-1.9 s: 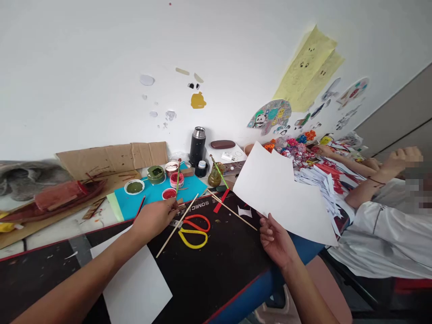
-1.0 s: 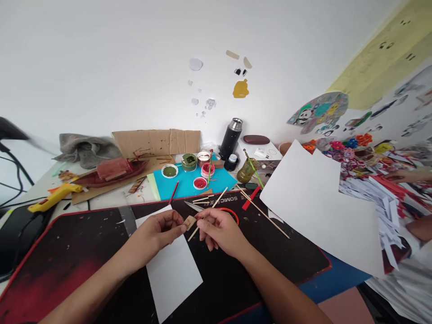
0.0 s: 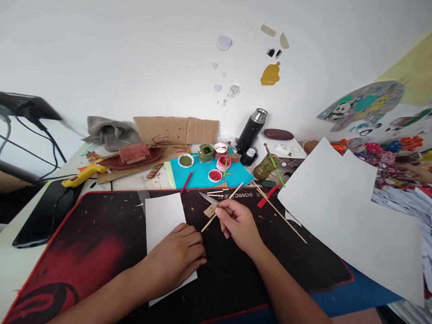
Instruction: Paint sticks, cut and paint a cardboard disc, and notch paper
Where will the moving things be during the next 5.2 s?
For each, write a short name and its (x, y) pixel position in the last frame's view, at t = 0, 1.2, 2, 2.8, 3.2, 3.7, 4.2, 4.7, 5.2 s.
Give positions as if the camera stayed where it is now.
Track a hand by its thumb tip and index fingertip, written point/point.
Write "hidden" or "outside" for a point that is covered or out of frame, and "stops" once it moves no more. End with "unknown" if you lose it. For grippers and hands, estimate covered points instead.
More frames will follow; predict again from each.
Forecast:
small cardboard square: (211, 211) (193, 229) hidden (149, 291) (202, 235) (203, 225) (202, 226) (191, 213) (158, 188)
small white paper sheet: (169, 245) (151, 244) stops
long thin wooden stick: (222, 207) (223, 207) hidden (262, 211) stops
left hand: (204, 256)/(203, 261) (187, 230)/(199, 224) unknown
right hand: (214, 207)/(215, 213) (211, 220)/(207, 215) unknown

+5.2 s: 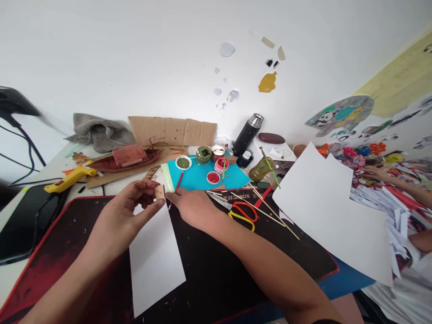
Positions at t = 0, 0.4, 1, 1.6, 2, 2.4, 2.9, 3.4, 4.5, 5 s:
small cardboard square: (160, 193) (165, 196) (146, 185) (195, 224) (194, 226) (196, 224) (197, 224) (198, 224) (197, 224) (195, 221)
red pencil: (180, 181) (187, 188) (199, 192) (219, 209) (225, 210) (226, 212) (228, 214) (226, 219) stops
left hand: (165, 198)/(157, 188) (168, 201)/(163, 191) (156, 192)/(145, 184) (195, 232)/(190, 219) (195, 233)/(193, 219) (196, 227)/(197, 214) (196, 223)/(195, 219) (194, 223)/(195, 219) (197, 227)/(194, 217) (194, 227)/(194, 214)
right hand: (177, 201)/(169, 196) (174, 201)/(172, 200) (196, 187)/(200, 186) (214, 218)/(217, 215) (219, 214)/(220, 212) (217, 212)/(222, 213) (226, 209)/(219, 217) (221, 213)/(214, 223) stops

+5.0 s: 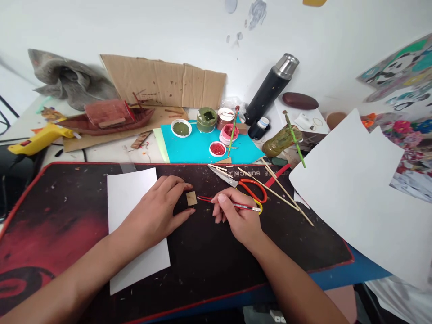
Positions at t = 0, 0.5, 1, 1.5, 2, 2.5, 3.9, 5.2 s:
red pencil: (229, 203) (224, 202) (223, 201) (223, 201) (223, 201) (225, 201) (222, 204) (219, 204)
left hand: (190, 204)/(191, 190) (188, 202)/(189, 193) (188, 201)/(190, 193) (188, 201)/(190, 193) (188, 201)/(190, 193) (188, 201)/(191, 194) (179, 194)/(189, 191) (180, 195)/(189, 193)
right hand: (218, 193)/(212, 205) (213, 194)/(206, 203) (212, 193)/(205, 202) (213, 192)/(207, 202) (211, 193)/(205, 202) (215, 193)/(208, 202) (211, 196)/(205, 204) (206, 194)/(200, 206)

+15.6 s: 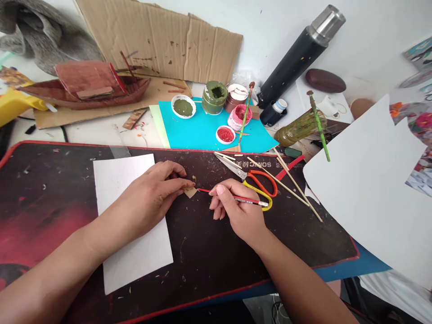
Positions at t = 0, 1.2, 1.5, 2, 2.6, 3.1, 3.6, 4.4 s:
red pencil: (232, 196) (232, 197) (234, 197) (233, 196) (235, 198) (241, 196) stops
left hand: (183, 187)/(194, 187) (183, 187)/(194, 188) (183, 187)/(194, 187) (183, 187)/(194, 188) (184, 187)/(193, 187) (193, 197)/(197, 180) (200, 207)/(196, 181) (197, 200)/(199, 185)
right hand: (218, 185)/(211, 197) (217, 185)/(210, 197) (219, 185)/(212, 198) (219, 184)/(212, 196) (221, 185)/(213, 197) (230, 182)/(219, 194) stops

